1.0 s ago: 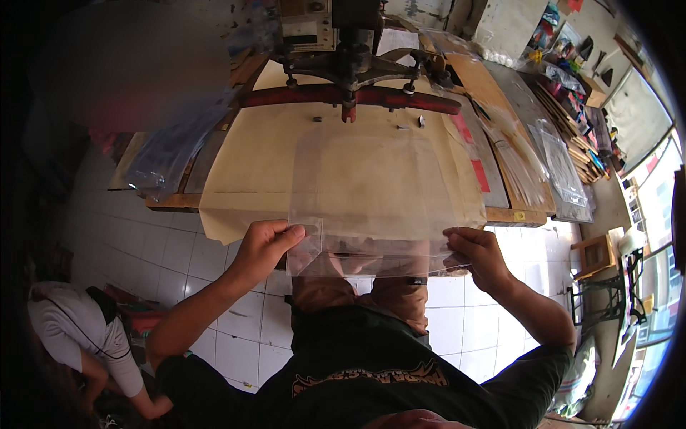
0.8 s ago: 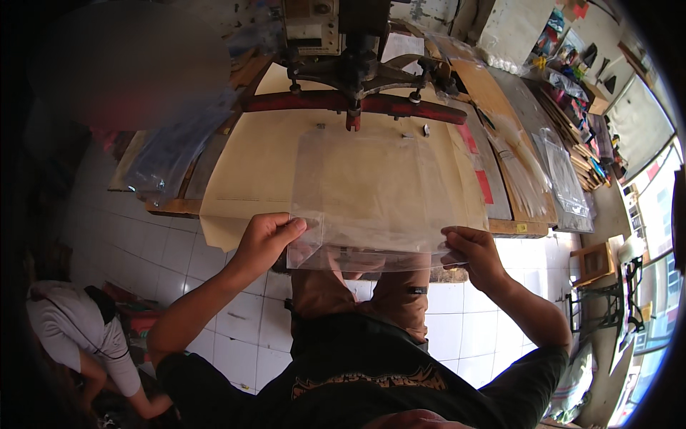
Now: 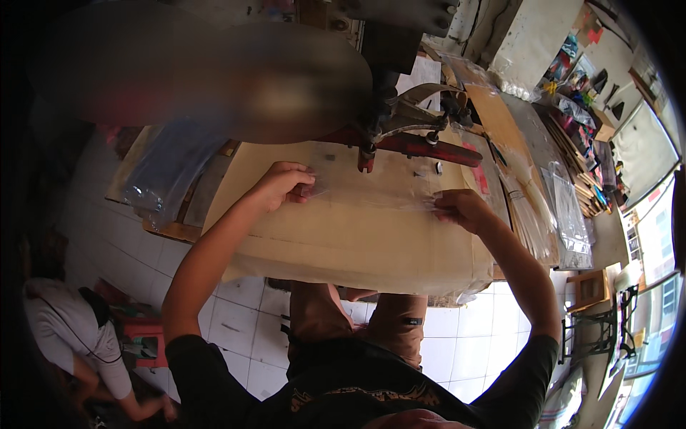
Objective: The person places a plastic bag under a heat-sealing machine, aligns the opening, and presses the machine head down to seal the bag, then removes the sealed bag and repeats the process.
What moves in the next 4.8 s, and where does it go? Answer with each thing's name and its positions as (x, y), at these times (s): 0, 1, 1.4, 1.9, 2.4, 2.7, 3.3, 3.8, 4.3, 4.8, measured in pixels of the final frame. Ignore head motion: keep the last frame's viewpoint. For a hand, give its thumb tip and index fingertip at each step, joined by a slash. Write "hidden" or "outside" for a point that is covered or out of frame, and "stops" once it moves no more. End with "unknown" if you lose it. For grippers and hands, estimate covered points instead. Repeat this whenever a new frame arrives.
clear plastic bag: (375, 180) (377, 176) (383, 159) (382, 152) (382, 154) (381, 154) (380, 157) stops
left hand: (311, 176)/(313, 177) (316, 174)/(314, 174) (321, 159)/(318, 159) (326, 142)/(321, 142) (330, 159)/(323, 149) (334, 169)/(323, 148) (330, 172)/(325, 149) (321, 172)/(323, 151) (321, 171)/(322, 151) (323, 174)/(316, 157)
right hand: (439, 199)/(434, 197) (436, 193)/(433, 193) (436, 181)/(433, 176) (434, 162)/(432, 159) (428, 161)/(429, 150) (429, 167)/(431, 151) (420, 182)/(428, 165) (422, 188)/(430, 169) stops

